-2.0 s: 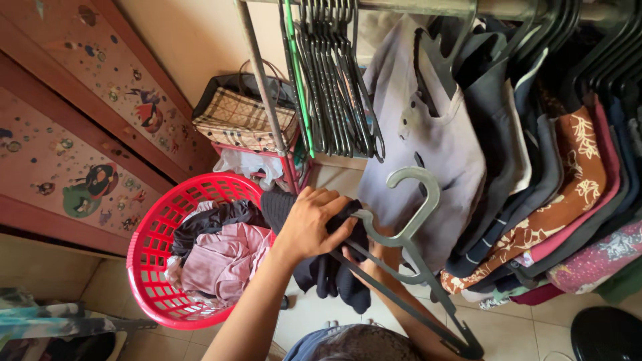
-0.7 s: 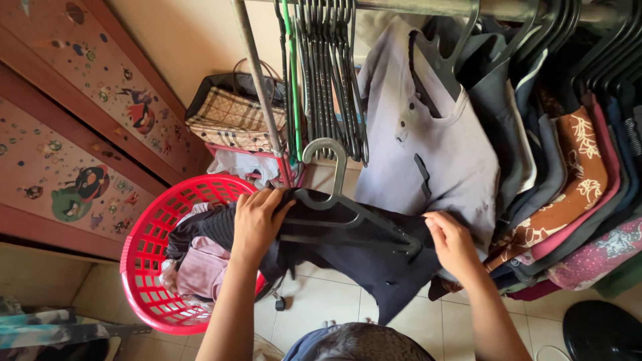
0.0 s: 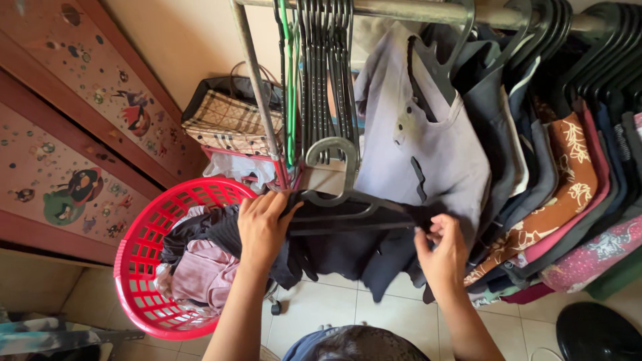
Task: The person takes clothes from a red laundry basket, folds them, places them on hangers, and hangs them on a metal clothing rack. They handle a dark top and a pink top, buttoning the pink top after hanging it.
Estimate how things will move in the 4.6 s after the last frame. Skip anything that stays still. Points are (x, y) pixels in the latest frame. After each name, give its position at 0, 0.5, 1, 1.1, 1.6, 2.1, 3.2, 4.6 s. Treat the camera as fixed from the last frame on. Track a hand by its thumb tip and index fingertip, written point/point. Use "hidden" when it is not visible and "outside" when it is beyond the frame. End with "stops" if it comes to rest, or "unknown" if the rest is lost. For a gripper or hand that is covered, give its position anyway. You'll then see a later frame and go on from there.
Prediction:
dark ribbed top: (346, 249) (354, 228) (346, 258) (352, 251) (402, 290) (427, 262) (411, 178) (410, 171)
gray plastic hanger: (348, 208) (338, 210) (353, 212) (357, 214) (413, 257) (434, 179) (396, 79) (396, 79)
left hand: (301, 204)/(289, 195) (288, 205)/(279, 192) (313, 211)/(303, 195) (317, 217)/(306, 201) (369, 240)/(365, 221) (388, 170)/(381, 147) (351, 164)/(348, 166) (356, 193)/(349, 190)
right hand: (414, 230)/(433, 220) (446, 203)/(444, 199) (395, 242)/(391, 238) (376, 270)/(367, 264) (478, 302)/(480, 277) (478, 217)/(480, 195) (409, 158)/(401, 146) (361, 181)/(358, 176)

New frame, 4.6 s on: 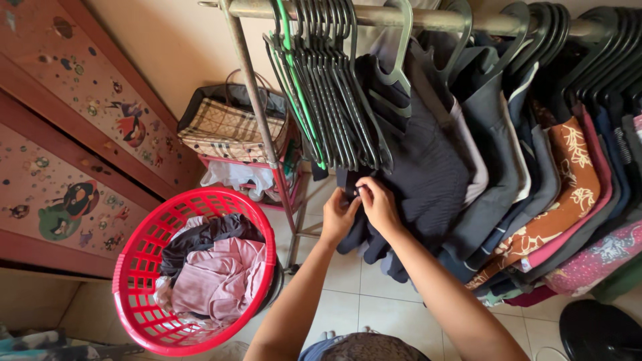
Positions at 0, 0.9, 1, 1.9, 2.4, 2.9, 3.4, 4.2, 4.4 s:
dark ribbed top: (411, 175) (417, 174) (418, 175) (405, 166) (408, 179) (393, 176) (378, 173) stops
left hand: (358, 199)/(351, 196) (360, 205)/(354, 202) (362, 208)/(355, 202) (342, 187)/(343, 182) (407, 198)/(387, 167) (400, 208)/(390, 175) (243, 258)/(235, 253) (253, 276)/(248, 276) (232, 261)/(232, 265)
right hand: (364, 188)/(360, 182) (364, 198)/(365, 195) (364, 198)/(365, 195) (390, 194)/(394, 191) (436, 170)/(433, 181) (394, 215)/(400, 198) (376, 289)/(381, 275) (337, 298)/(331, 279) (332, 295)/(325, 274)

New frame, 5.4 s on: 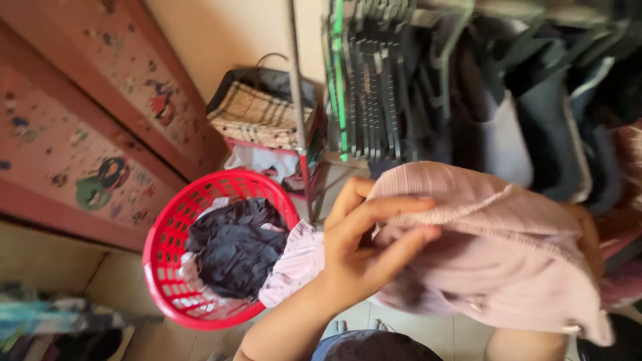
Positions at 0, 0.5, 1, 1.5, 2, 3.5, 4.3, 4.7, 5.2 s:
pink ribbed top: (466, 246) (478, 274) (429, 259) (426, 258) (419, 261) (376, 253) (390, 248) (401, 247) (406, 244)
left hand: (437, 233)/(423, 196) (447, 238)/(458, 243) (423, 228)/(435, 220) (395, 231)/(407, 233) (381, 239)/(392, 247) (409, 277)/(389, 237) (401, 264)/(386, 229) (419, 279)/(407, 275) (420, 287)/(414, 289)
right hand: (445, 206)/(439, 193) (496, 228)/(479, 221) (454, 264)/(447, 251) (453, 265)/(454, 248) (456, 247)/(445, 231) (406, 236)/(407, 229) (397, 229)/(398, 220) (393, 221)/(393, 208) (386, 220)/(384, 204)

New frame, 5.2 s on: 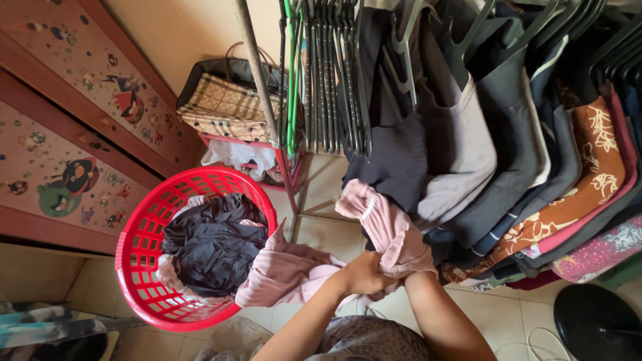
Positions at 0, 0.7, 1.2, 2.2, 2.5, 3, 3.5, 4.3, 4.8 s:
pink ribbed top: (376, 241) (350, 248) (341, 220) (344, 232) (357, 243) (374, 250) (448, 236) (404, 256) (403, 265)
left hand: (399, 280)/(394, 282) (344, 215)/(333, 215) (280, 210)/(275, 211) (306, 209)/(311, 213) (356, 225)/(362, 219) (385, 251)/(381, 226) (333, 223)/(340, 216) (390, 209)/(390, 193) (401, 241)/(396, 239)
right hand: (364, 214)/(362, 199) (341, 233)/(338, 214) (476, 220)/(477, 223) (539, 213)/(545, 213) (444, 220)/(472, 200) (409, 235)/(414, 214) (572, 209)/(567, 205) (450, 239)/(441, 230) (438, 233)/(426, 220)

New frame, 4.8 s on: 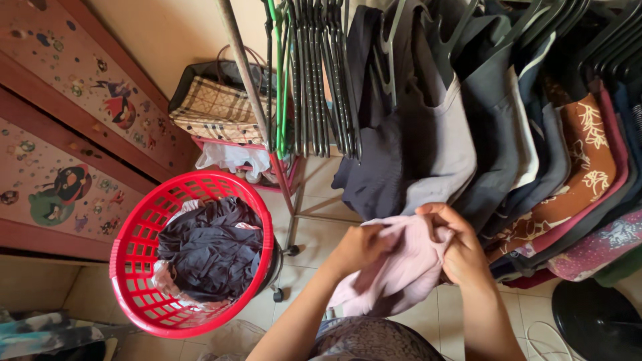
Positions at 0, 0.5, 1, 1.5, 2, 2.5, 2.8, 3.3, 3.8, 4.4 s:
pink ribbed top: (396, 263) (368, 258) (373, 263) (367, 267) (371, 259) (368, 258) (366, 253) (369, 256) stops
left hand: (393, 238)/(388, 237) (375, 216)/(389, 226) (354, 244)/(350, 225) (352, 240)/(353, 221) (346, 226)/(356, 227) (346, 226)/(349, 227) (346, 224)/(355, 224) (346, 228)/(354, 229) (348, 237)/(346, 238) (358, 251)/(359, 244)
right hand: (430, 229)/(418, 217) (390, 263)/(392, 225) (422, 227)/(405, 219) (389, 246)/(378, 231) (389, 244)/(386, 242) (390, 237)/(382, 223) (389, 237)/(381, 229) (382, 252)/(377, 236) (388, 232)/(377, 225) (392, 229)/(380, 224)

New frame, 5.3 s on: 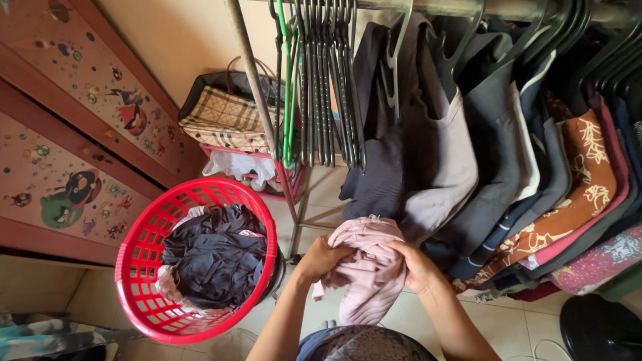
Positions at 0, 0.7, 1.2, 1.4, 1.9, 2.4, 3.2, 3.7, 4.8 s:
pink ribbed top: (369, 263) (364, 265) (371, 262) (373, 256) (373, 258) (364, 265) (387, 245) (388, 284) (345, 258)
left hand: (353, 250)/(355, 250) (353, 238)/(362, 241) (351, 235)/(343, 226) (361, 238)/(356, 232) (346, 224)/(345, 226) (336, 218)/(336, 228) (227, 216)/(233, 224) (348, 238)/(363, 229) (309, 222)/(311, 204)
right hand: (388, 243)/(373, 237) (393, 244)/(370, 236) (392, 240)/(378, 231) (393, 236)/(382, 228) (397, 236)/(384, 224) (395, 249)/(376, 230) (431, 228)/(430, 228) (382, 263)/(371, 258) (390, 214)/(381, 200)

